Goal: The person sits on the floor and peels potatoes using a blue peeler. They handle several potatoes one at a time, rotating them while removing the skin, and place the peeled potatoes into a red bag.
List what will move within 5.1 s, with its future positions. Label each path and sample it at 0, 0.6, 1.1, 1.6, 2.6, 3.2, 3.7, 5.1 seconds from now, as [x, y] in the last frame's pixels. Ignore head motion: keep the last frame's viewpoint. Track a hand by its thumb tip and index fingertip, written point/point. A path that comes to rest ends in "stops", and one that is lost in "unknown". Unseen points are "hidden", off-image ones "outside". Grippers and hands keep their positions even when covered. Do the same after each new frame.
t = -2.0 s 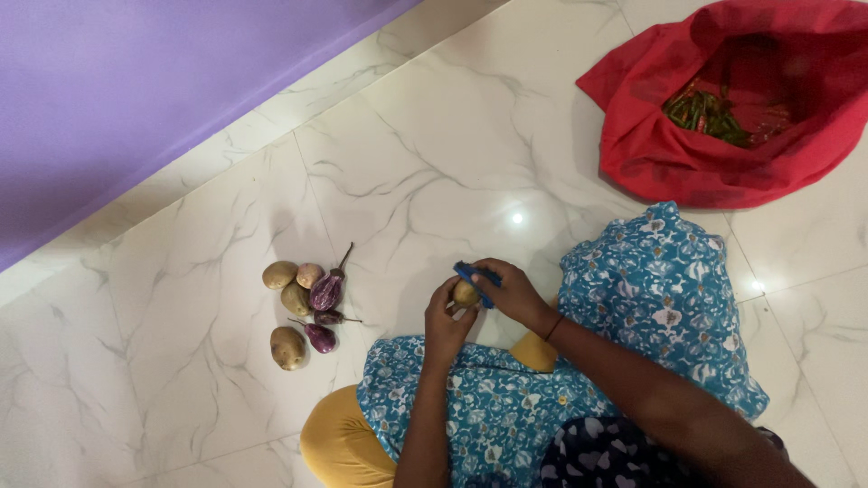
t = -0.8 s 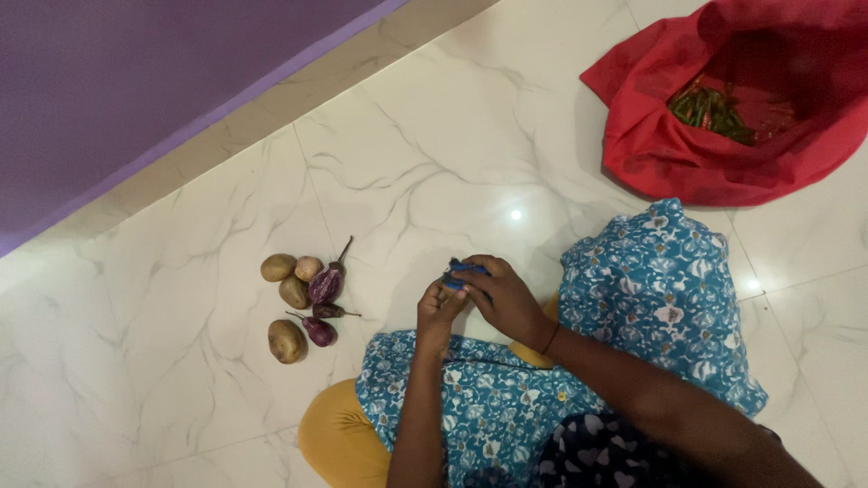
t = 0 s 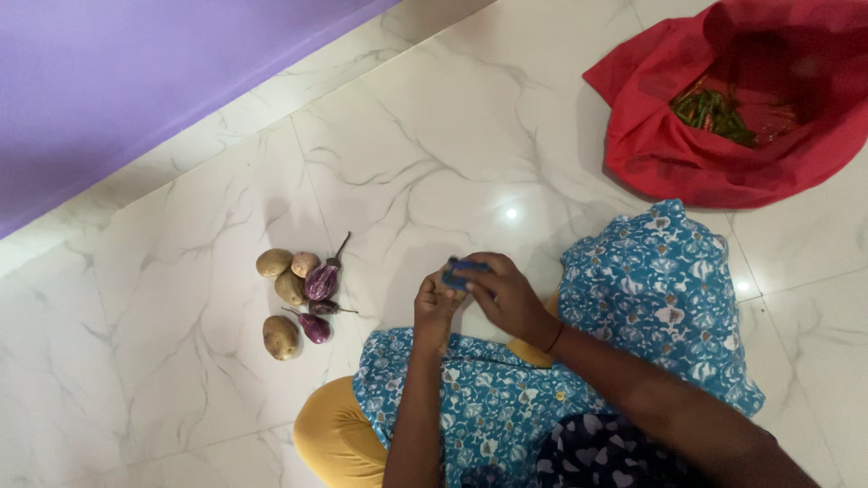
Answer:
blue peeler: [461, 271] [487, 272] [502, 264] [503, 262] [470, 238] hidden hidden [484, 266]
small brown potato: [449, 285] [466, 273] [476, 258] [500, 264] hidden hidden hidden hidden
left hand: [454, 286]/[450, 273] [470, 285]/[460, 260] [490, 268]/[478, 246] [495, 254]/[505, 246] unknown
right hand: [473, 287]/[458, 271] [488, 265]/[480, 255] [508, 261]/[500, 251] [499, 255]/[493, 241] [485, 228]/[479, 216] unknown

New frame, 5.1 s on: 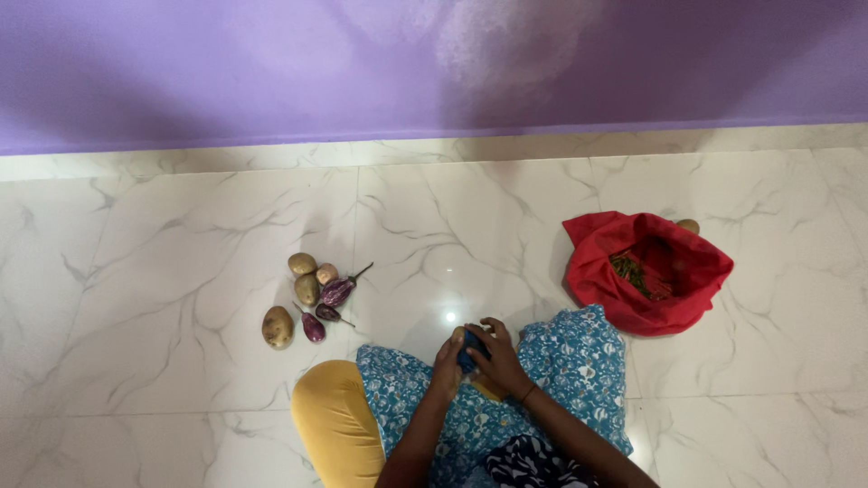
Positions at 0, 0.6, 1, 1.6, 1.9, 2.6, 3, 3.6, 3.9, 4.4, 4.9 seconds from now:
left hand: [460, 336]/[467, 330] [461, 335]/[464, 331] [461, 336]/[465, 331] [462, 337]/[467, 331] [461, 338]/[466, 332] [463, 340]/[470, 336] [468, 345]/[469, 338] [472, 344]/[469, 334] stops
right hand: [470, 352]/[470, 325] [475, 351]/[476, 334] [474, 351]/[474, 334] [475, 350]/[476, 335] [474, 355]/[474, 335] [475, 356]/[473, 332] [478, 349]/[470, 337] [484, 347]/[480, 329] [484, 346]/[477, 334] [486, 341]/[480, 332] [487, 336]/[480, 329]

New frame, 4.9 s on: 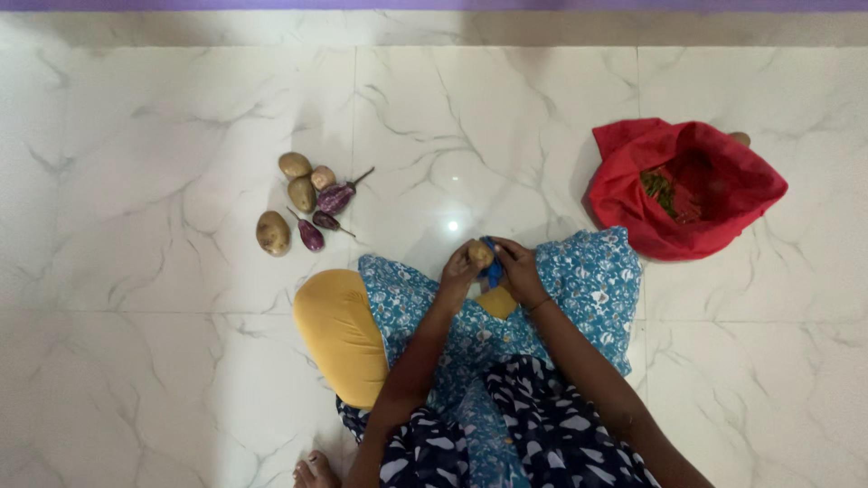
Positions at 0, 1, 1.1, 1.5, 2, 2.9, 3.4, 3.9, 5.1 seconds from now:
small brown potato: [480, 255] [475, 260] [475, 262] [477, 264] [477, 264] [480, 269] [477, 271] [477, 273] [471, 264]
left hand: [479, 261]/[473, 241] [481, 262]/[473, 246] [481, 263]/[473, 247] [484, 264]/[475, 248] [484, 264]/[478, 249] [487, 271]/[480, 251] [478, 280]/[473, 258] [475, 283]/[468, 255] [471, 275]/[468, 251]
right hand: [494, 247]/[487, 240] [492, 261]/[489, 249] [491, 261]/[488, 250] [490, 262]/[488, 251] [488, 262]/[485, 251] [497, 275]/[495, 264] [492, 275]/[489, 262] [492, 274]/[488, 260] [487, 266]/[483, 251]

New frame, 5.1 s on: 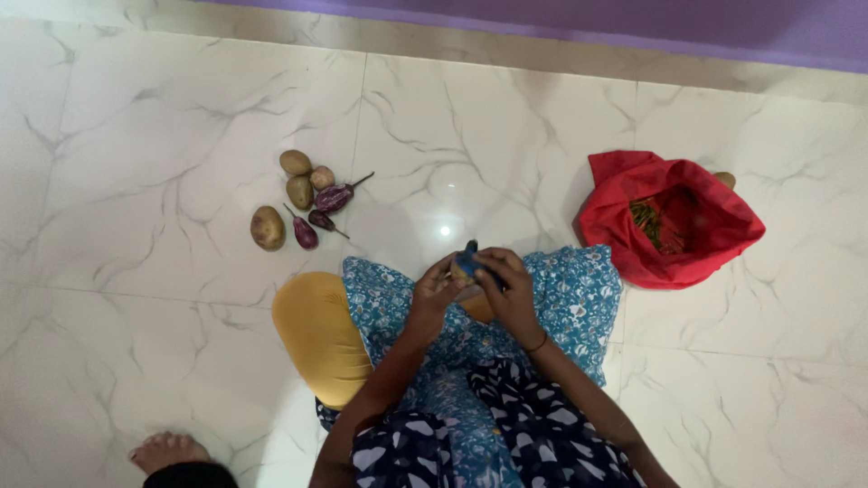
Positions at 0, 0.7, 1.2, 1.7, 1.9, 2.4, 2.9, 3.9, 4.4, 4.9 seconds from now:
blue peeler: [472, 263] [484, 268] [479, 266] [481, 271] [476, 268] [480, 271] [474, 270] [468, 261] [467, 246] [466, 254]
small brown potato: [461, 270] [470, 271] [466, 268] [467, 265] [465, 269] [467, 270] [460, 268] [456, 263] [461, 255] [452, 254]
left hand: [460, 281]/[459, 256] [466, 283]/[464, 257] [467, 279]/[462, 251] [466, 276]/[463, 251] [465, 274]/[465, 253] [466, 275]/[466, 257] [462, 276]/[459, 259] [455, 269]/[453, 248] [464, 269]/[455, 238] [467, 276]/[454, 237]

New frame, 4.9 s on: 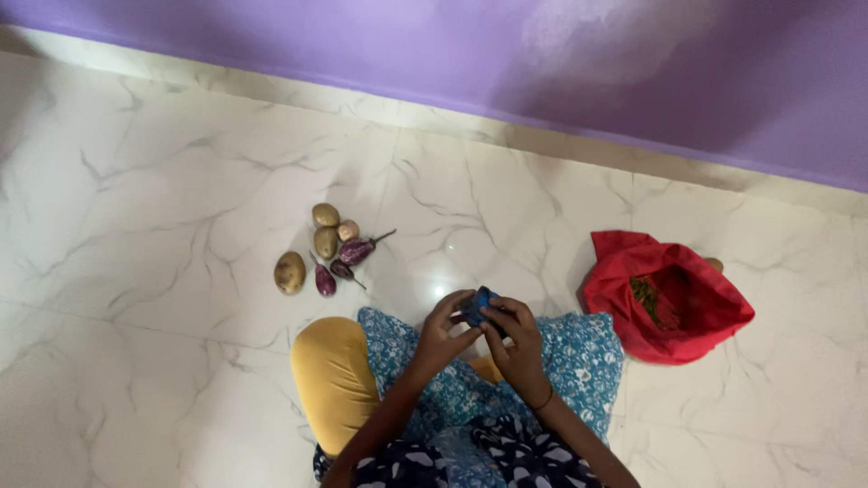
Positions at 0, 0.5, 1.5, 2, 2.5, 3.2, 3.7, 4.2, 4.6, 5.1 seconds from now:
blue peeler: [481, 306] [483, 305] [493, 303] [501, 296] [495, 299] [489, 303] stops
small brown potato: [467, 306] [473, 316] [478, 309] [481, 294] [477, 298] [474, 300] [475, 299] [475, 301] [474, 301] [473, 314]
left hand: [480, 328]/[470, 291] [478, 330]/[471, 293] [475, 315]/[475, 292] [475, 300]/[477, 278] [474, 303]/[475, 283] [471, 305]/[476, 286] [473, 305]/[474, 285] [475, 308]/[474, 286] [474, 312]/[469, 288] [478, 322]/[474, 296]
right hand: [486, 322]/[487, 308] [486, 316]/[489, 302] [495, 304]/[495, 290] [500, 300]/[503, 289] [497, 303]/[498, 291] [490, 312]/[494, 299] [494, 312]/[496, 299] [493, 314]/[496, 301] stops

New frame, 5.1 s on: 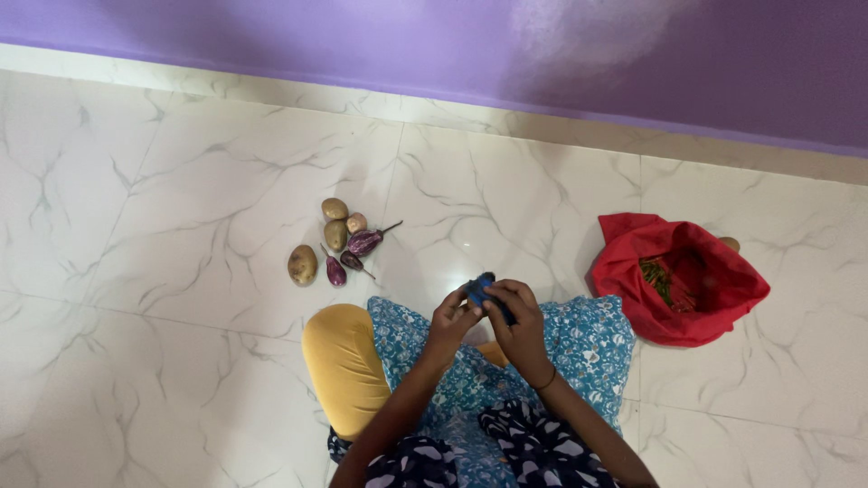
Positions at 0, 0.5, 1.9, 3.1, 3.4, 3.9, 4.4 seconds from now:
blue peeler: [484, 291] [487, 294] [496, 300] [505, 299] [483, 303] [487, 300] [492, 298]
small brown potato: [472, 301] [469, 296] [484, 307] [493, 317] [474, 310] [479, 304] [478, 298]
left hand: [477, 308]/[474, 284] [474, 304]/[470, 283] [480, 311]/[483, 292] [483, 322]/[492, 299] [476, 312]/[481, 291] [474, 310]/[480, 287] [474, 307]/[475, 282]
right hand: [488, 303]/[491, 289] [488, 301]/[489, 288] [498, 305]/[499, 293] [507, 300]/[503, 290] [493, 319]/[491, 308] [496, 315]/[495, 302] [498, 306]/[496, 294]

